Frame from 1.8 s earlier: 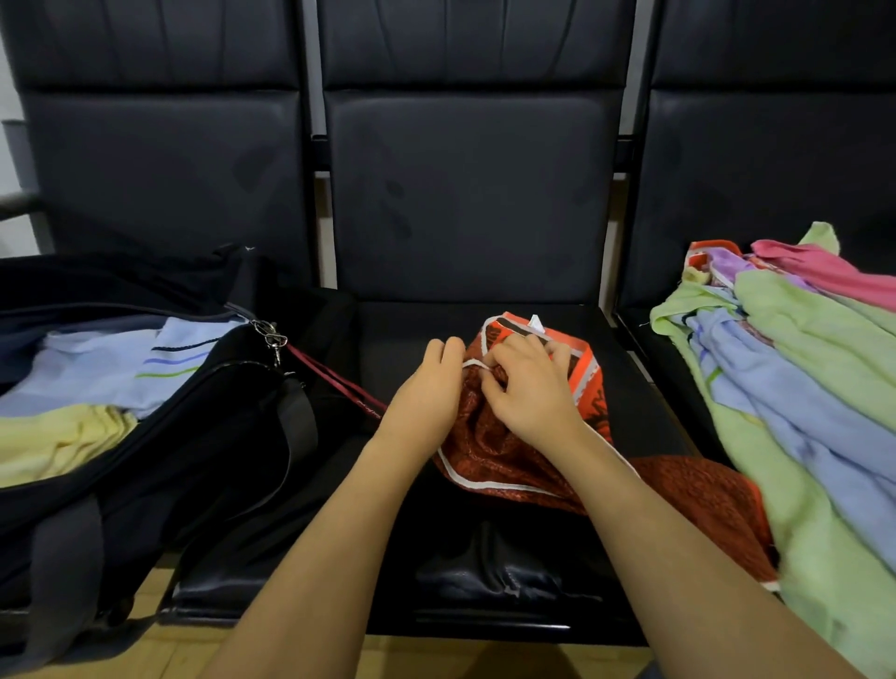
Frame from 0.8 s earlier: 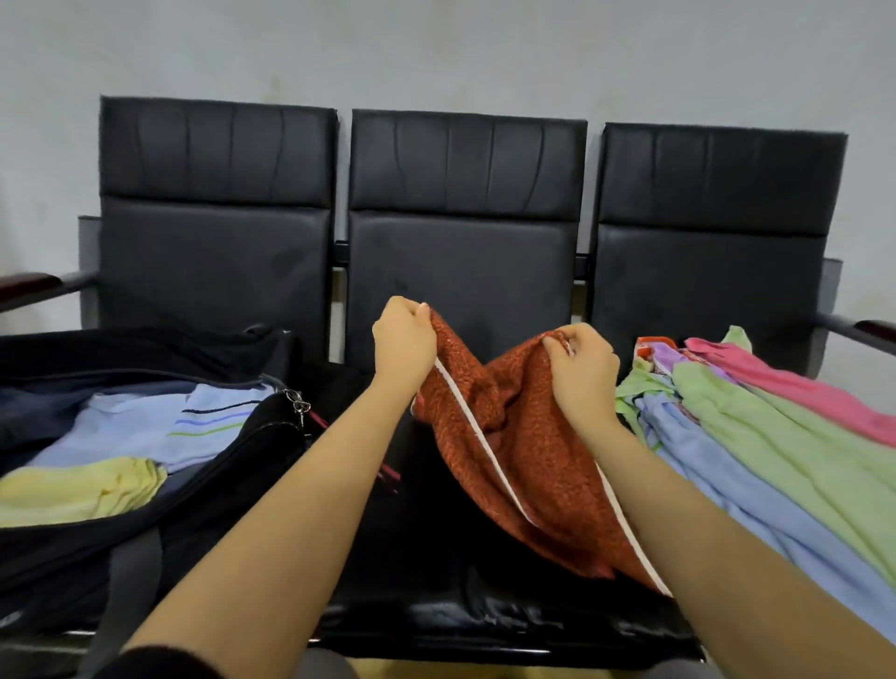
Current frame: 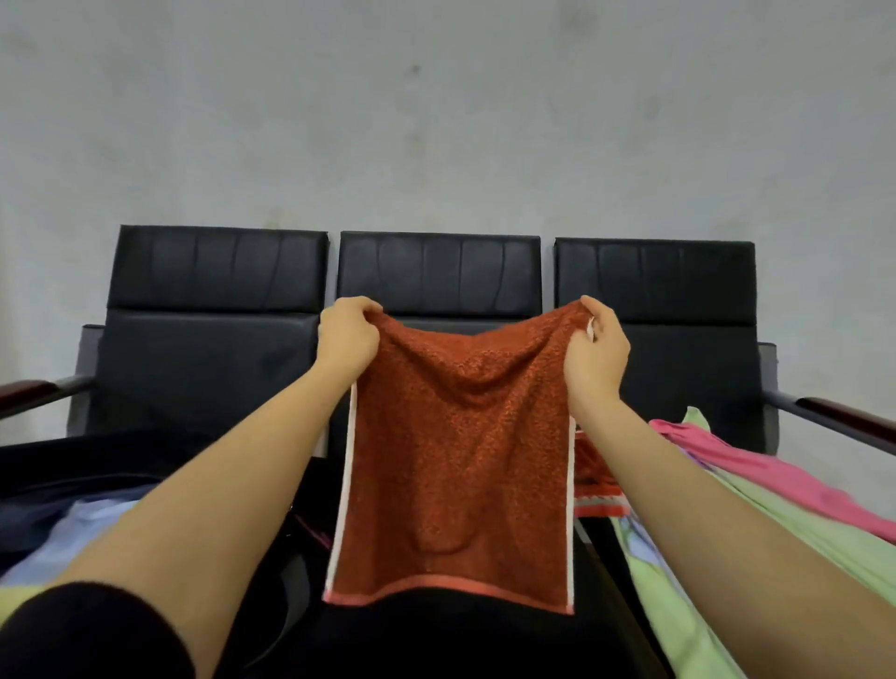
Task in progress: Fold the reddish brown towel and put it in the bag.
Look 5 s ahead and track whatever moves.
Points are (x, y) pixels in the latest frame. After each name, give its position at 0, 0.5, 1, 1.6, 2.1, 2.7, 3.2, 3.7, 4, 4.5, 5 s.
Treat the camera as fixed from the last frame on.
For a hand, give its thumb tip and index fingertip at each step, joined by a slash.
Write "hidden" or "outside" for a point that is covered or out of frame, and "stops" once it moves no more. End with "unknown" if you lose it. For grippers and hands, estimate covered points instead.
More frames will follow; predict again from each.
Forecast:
reddish brown towel: (459, 455) (461, 487) (460, 469) (458, 452) (448, 456) (459, 458) (465, 477) (474, 424) (488, 529) (480, 566) (468, 564)
left hand: (354, 326)/(380, 310) (343, 352)/(368, 336) (346, 358)/(355, 332) (325, 342)/(343, 336) (315, 335)/(331, 338) (334, 361)/(332, 341) (371, 384)/(381, 371) (376, 421)/(384, 403) (369, 503)/(383, 504) (374, 526)/(373, 525) (385, 520)/(381, 514)
right hand: (579, 332)/(580, 298) (598, 348)/(583, 344) (568, 344)/(574, 325) (589, 331)/(587, 320) (588, 344)/(581, 337) (592, 354)/(588, 355) (568, 381)/(554, 381) (579, 409)/(568, 402) (602, 487)/(597, 487) (572, 494)/(569, 505) (538, 494)/(548, 485)

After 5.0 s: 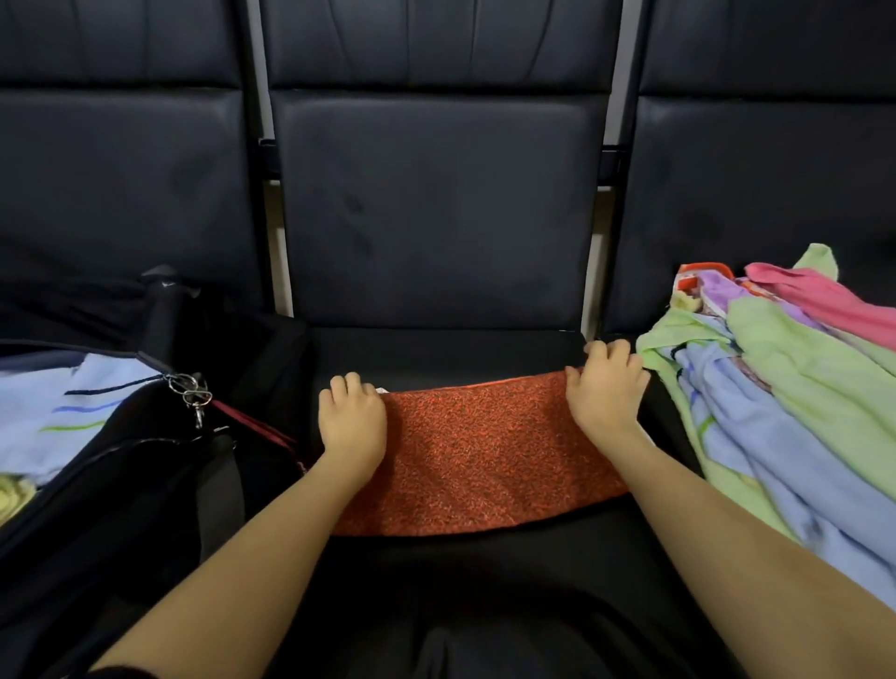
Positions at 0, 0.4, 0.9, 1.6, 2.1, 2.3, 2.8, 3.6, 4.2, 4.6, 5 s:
reddish brown towel: (476, 456) (484, 463) (491, 491) (432, 513) (468, 491) (467, 499) (495, 496) (478, 486) (246, 385) outside (46, 488)
left hand: (363, 403)/(360, 393) (370, 459)/(349, 431) (345, 498)/(343, 484) (410, 453)/(411, 433) (493, 529)/(496, 512) (443, 515)/(428, 474) (487, 527)/(474, 466) (448, 481)/(439, 434) (190, 368)/(190, 313) outside (9, 479)/(12, 440)
right hand: (577, 370)/(592, 357) (515, 433)/(525, 400) (497, 499)/(510, 445) (463, 461)/(460, 489) (502, 478)/(534, 506) (490, 519)/(525, 506) (563, 503)/(572, 472) (508, 448)/(538, 444) (273, 340)/(316, 332) outside/(55, 299) (84, 445)/(112, 400)

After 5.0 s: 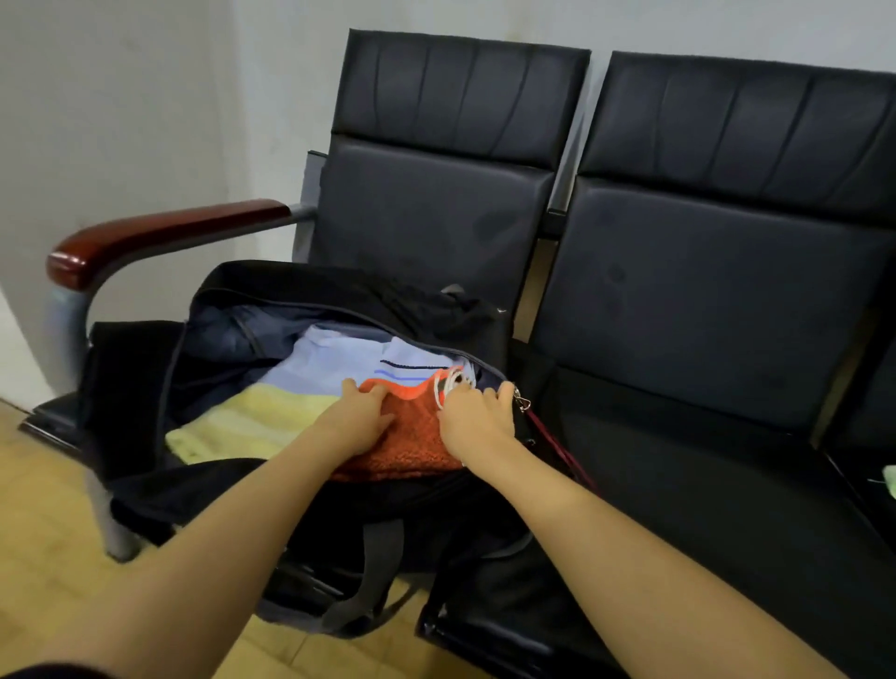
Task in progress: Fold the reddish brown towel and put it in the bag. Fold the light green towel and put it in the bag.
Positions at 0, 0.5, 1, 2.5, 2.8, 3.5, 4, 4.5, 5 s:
reddish brown towel: (409, 427) (416, 452) (428, 438) hidden hidden hidden (400, 434) stops
light green towel: outside outside outside outside outside outside outside (850, 641) (858, 675)
left hand: (391, 413)/(385, 386) (400, 443)/(400, 418) (409, 387)/(403, 385) outside outside outside outside (742, 503)/(733, 471) (707, 556)/(698, 528)
right hand: (449, 406)/(462, 379) (434, 441)/(442, 401) (476, 399)/(478, 386) outside outside outside outside (788, 524)/(776, 530) (744, 579)/(725, 540)

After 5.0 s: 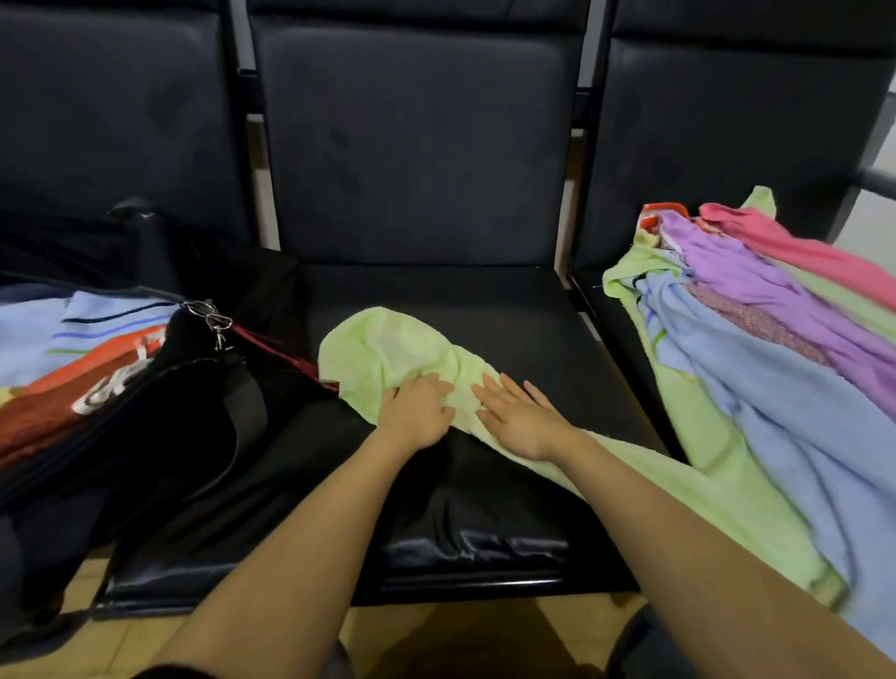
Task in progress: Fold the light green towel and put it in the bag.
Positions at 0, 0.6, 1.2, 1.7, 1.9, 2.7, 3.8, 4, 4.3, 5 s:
light green towel: (560, 448) (549, 443) (546, 429) (524, 416) (513, 421) (484, 454) (502, 466) (500, 460) (494, 443) (496, 444)
left hand: (453, 401)/(452, 379) (419, 400)/(429, 384) (445, 398)/(455, 385) (422, 321)/(429, 318) (403, 308)/(412, 309) (378, 378)/(369, 325) (378, 325)/(393, 302) (364, 334)/(377, 291) (346, 342)/(364, 286) (395, 310)/(402, 304)
right hand: (481, 408)/(473, 381) (448, 401)/(463, 399) (516, 333)/(513, 348) (514, 300)/(509, 319) (479, 303)/(478, 324) (436, 406)/(469, 395) (430, 370)/(435, 344) (437, 354)/(459, 377) (492, 301)/(487, 334) (449, 319)/(455, 322)

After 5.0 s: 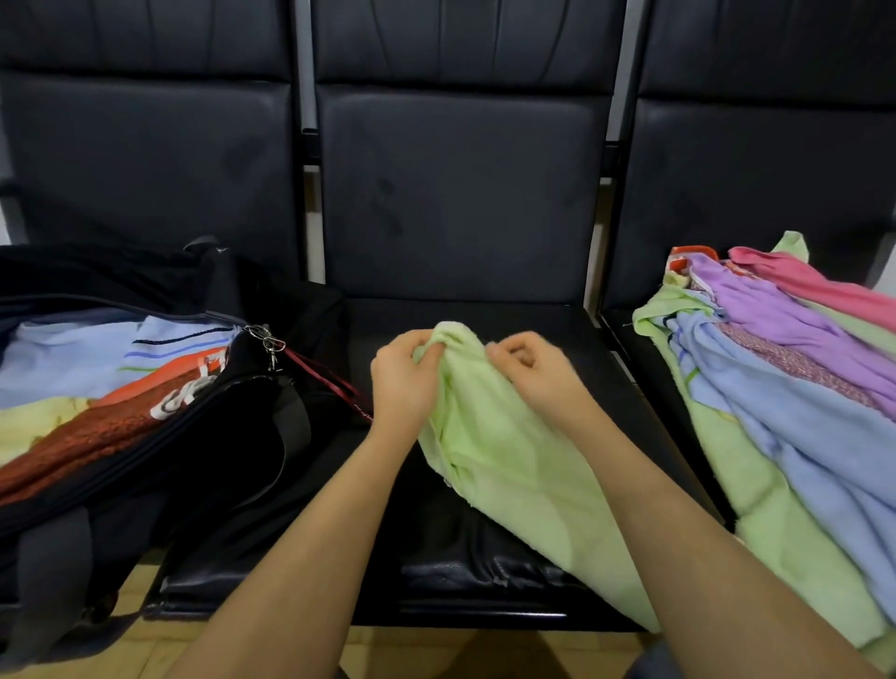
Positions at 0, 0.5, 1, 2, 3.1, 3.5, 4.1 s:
light green towel: (532, 469) (530, 461) (538, 482) (539, 473) (508, 357) (533, 351) (551, 267)
left hand: (436, 338)/(441, 332) (396, 376)/(401, 305) (481, 373)/(477, 338) (406, 369)/(437, 281) (519, 126)/(532, 108) (499, 161)/(497, 195) (408, 16)/outside
right hand: (486, 347)/(490, 352) (540, 336)/(532, 336) (499, 347)/(484, 313) (520, 320)/(507, 329) (545, 150)/(535, 158) (602, 148)/(580, 155) (789, 122)/(855, 17)

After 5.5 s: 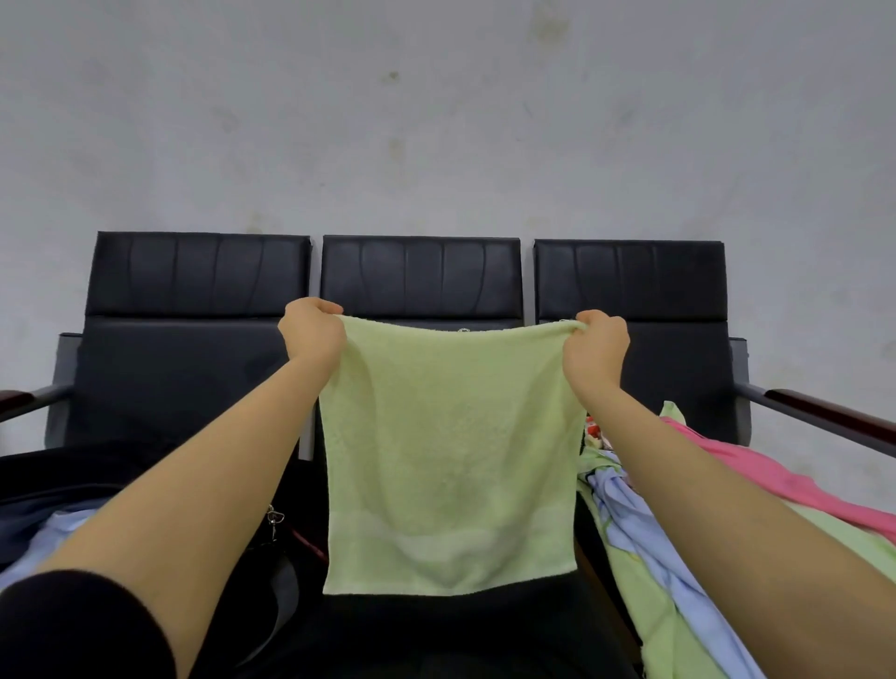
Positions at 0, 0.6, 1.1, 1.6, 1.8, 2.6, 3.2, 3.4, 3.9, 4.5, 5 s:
light green towel: (452, 456) (451, 464) (444, 460) (449, 481) (447, 488) (460, 451) (464, 555) (457, 547) (451, 555) (461, 570) (456, 572)
left hand: (312, 332)/(331, 307) (324, 343)/(339, 353) (317, 344)/(324, 355) (334, 389)/(331, 366) (354, 396)/(349, 367) (355, 449)/(370, 437) (358, 516)/(364, 522) (357, 512)/(357, 505) (365, 516)/(363, 491) (369, 572)/(369, 556) (369, 551)/(377, 524)
right hand: (594, 342)/(580, 319) (592, 345)/(581, 346) (583, 355)/(574, 343) (577, 392)/(574, 390) (558, 391)/(542, 386) (555, 429)/(541, 420) (553, 491)/(550, 506) (540, 477)/(544, 488) (517, 490)/(520, 475) (483, 551)/(484, 528) (453, 575)/(461, 541)

